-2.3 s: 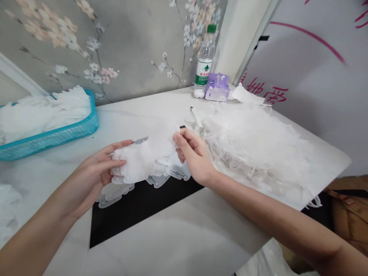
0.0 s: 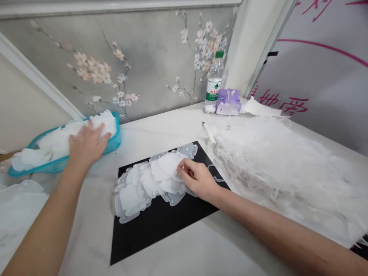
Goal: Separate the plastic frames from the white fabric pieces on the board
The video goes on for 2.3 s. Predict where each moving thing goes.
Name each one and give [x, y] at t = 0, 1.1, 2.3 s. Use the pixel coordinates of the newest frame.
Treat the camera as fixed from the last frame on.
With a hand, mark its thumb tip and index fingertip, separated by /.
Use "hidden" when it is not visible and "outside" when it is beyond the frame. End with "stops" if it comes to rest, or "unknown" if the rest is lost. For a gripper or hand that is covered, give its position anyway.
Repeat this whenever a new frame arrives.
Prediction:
blue plastic basket: [64, 148] [72, 157] [124, 139]
stack of white fabric pieces: [102, 124] [112, 132] hidden
left hand: [108, 131]/[98, 122] [117, 152]/[109, 154] [95, 158]/[92, 154]

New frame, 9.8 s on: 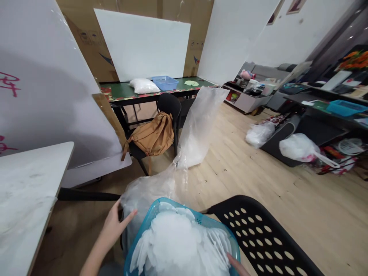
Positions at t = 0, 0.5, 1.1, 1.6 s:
blue plastic basket: hidden [184, 254] [160, 211] [148, 215]
clear plastic bag: [147, 195] [140, 206] [130, 220] [137, 208]

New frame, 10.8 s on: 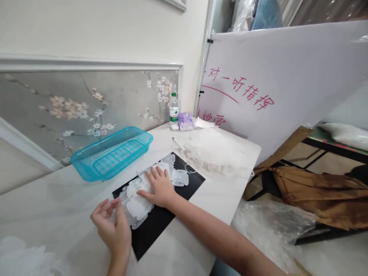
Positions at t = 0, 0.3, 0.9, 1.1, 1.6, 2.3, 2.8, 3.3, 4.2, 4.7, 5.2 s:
bunch of white fabric pieces: [138, 205] [138, 205] [143, 192] [143, 195] [143, 191] [138, 196] [141, 201] [138, 194] [130, 199] [136, 193] [135, 193]
left hand: [122, 202]/[107, 200] [126, 201]/[115, 198] [151, 198]/[148, 196] [149, 196]/[143, 194] [140, 194]/[128, 183] [130, 195]/[125, 188] [141, 197]/[137, 189] [135, 196]/[130, 192] [130, 197]/[124, 191] [124, 192]/[136, 185] [134, 193]/[141, 185]
right hand: [137, 194]/[145, 172] [146, 182]/[145, 183] [147, 182]/[147, 175] [150, 179]/[148, 180] [151, 177]/[148, 173] [147, 185]/[148, 183] [143, 187]/[147, 189] [148, 184]/[150, 181] [153, 185]/[152, 183] [147, 182]/[150, 183] [157, 176]/[158, 176]

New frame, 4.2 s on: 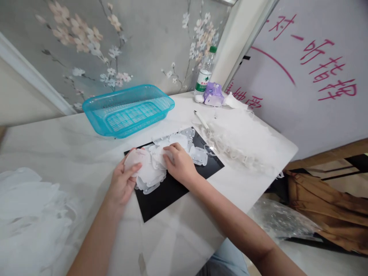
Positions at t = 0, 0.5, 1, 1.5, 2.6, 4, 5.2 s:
bunch of white fabric pieces: [140, 163] [148, 159] [146, 158] [145, 156] [145, 156] [146, 159] [148, 157]
left hand: [140, 160]/[133, 152] [134, 154]/[146, 149] [145, 158]/[152, 151] [151, 162]/[152, 154] [151, 163]/[153, 153] [156, 172]/[153, 153] [156, 170]/[154, 161]
right hand: [165, 154]/[163, 152] [162, 150]/[164, 152] [174, 147]/[174, 147] [165, 156]/[161, 150] [177, 140]/[176, 144] [174, 151]/[170, 150] [161, 165]/[155, 162]

